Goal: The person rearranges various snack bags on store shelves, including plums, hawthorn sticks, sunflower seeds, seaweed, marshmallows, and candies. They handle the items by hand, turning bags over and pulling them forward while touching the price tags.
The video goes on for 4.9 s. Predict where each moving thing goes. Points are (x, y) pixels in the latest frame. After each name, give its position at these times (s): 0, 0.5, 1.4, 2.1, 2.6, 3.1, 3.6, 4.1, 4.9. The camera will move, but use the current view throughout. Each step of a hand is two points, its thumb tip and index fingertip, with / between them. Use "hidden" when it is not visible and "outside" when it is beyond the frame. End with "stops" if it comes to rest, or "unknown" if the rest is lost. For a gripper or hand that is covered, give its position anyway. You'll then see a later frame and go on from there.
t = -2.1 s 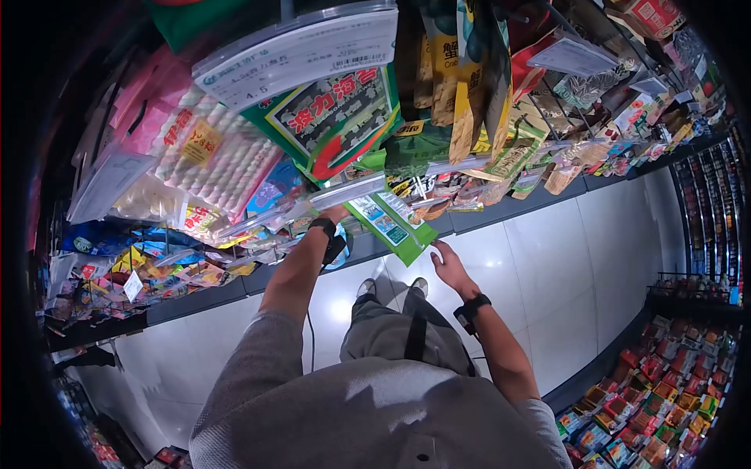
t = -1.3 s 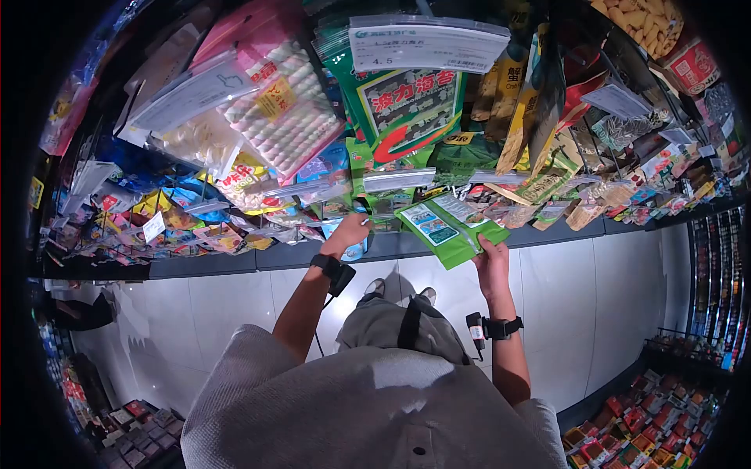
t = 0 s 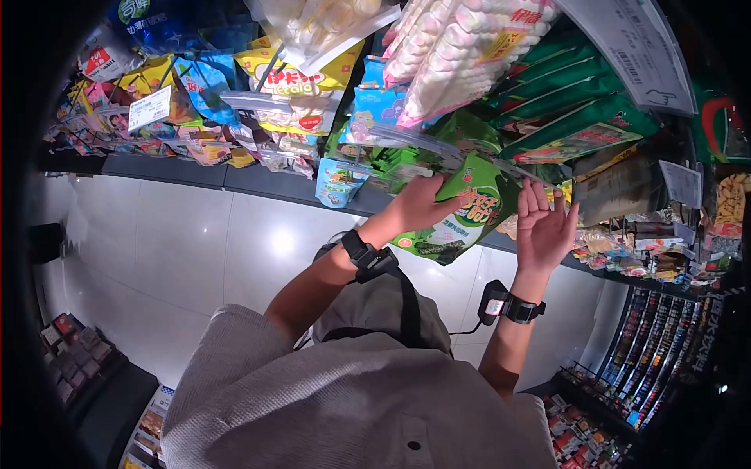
light green seaweed snack bag: (462, 211) (465, 210) (464, 190) (472, 159) (462, 165) (462, 165) (462, 165) hidden hidden
gold and clear bag of pale seeds: hidden hidden hidden hidden (585, 211) (585, 211) (585, 211) (584, 224) (614, 241)
left hand: (466, 199)/(457, 189) (470, 204)/(466, 190) (462, 171)/(458, 160) (460, 152)/(453, 135) (413, 192)/(419, 185) (532, 275)/(535, 271) (576, 256)/(581, 247) (607, 229)/(603, 225) (608, 250)/(613, 241)
right hand: (578, 207)/(559, 193) (582, 208)/(560, 200) (569, 215)/(548, 206) (553, 213)/(541, 203) (541, 268)/(536, 262) (572, 314)/(568, 309) (595, 282)/(594, 274) (606, 263)/(607, 256) (627, 247)/(633, 241)

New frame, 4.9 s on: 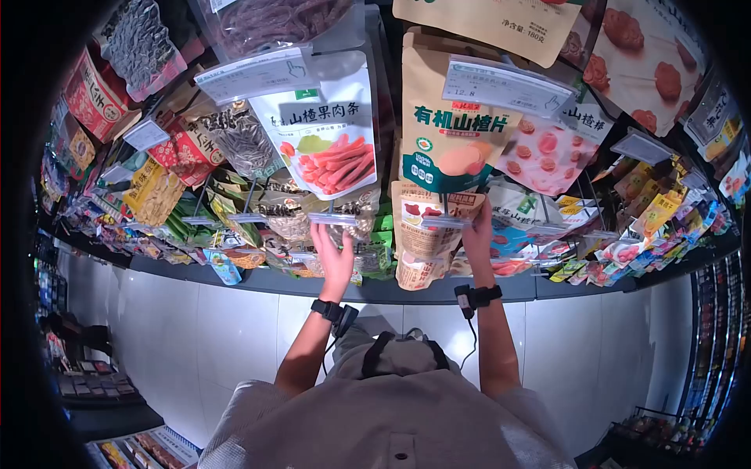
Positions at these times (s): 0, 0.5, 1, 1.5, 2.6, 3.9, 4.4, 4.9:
gold and clear bag of pale seeds: (350, 216) (360, 217) (361, 216) (363, 223) (358, 238) stops
black and white preserved plum bag: hidden hidden hidden (613, 155) (613, 155) (613, 155) (612, 145) (591, 129)
left hand: (346, 236)/(322, 218) (350, 187)/(342, 163) (346, 189)/(343, 162) (347, 206)/(342, 175) (519, 214)/(528, 181) (523, 232)/(528, 221) (632, 154)/(621, 118) (615, 96)/(612, 68)
right hand: (465, 212)/(481, 194) (476, 258)/(485, 244) (478, 289)/(484, 277) (475, 293)/(478, 282) (546, 218)/(563, 197) (611, 244)/(618, 232) (641, 234)/(644, 222) (635, 237)/(638, 226)

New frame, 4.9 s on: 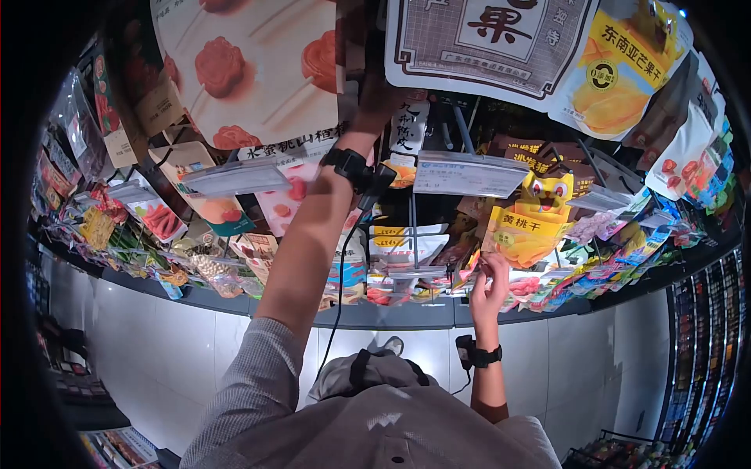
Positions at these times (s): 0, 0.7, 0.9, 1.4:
black and white preserved plum bag: (407, 138) (428, 168) (421, 169) (414, 172)
left hand: (421, 85)/(403, 50) (424, 128)/(420, 126) (412, 127)/(402, 109) (414, 212)/(394, 173)
right hand: (485, 272)/(486, 258) (484, 283)/(487, 269) (483, 282)/(485, 269) (478, 304)/(478, 288)

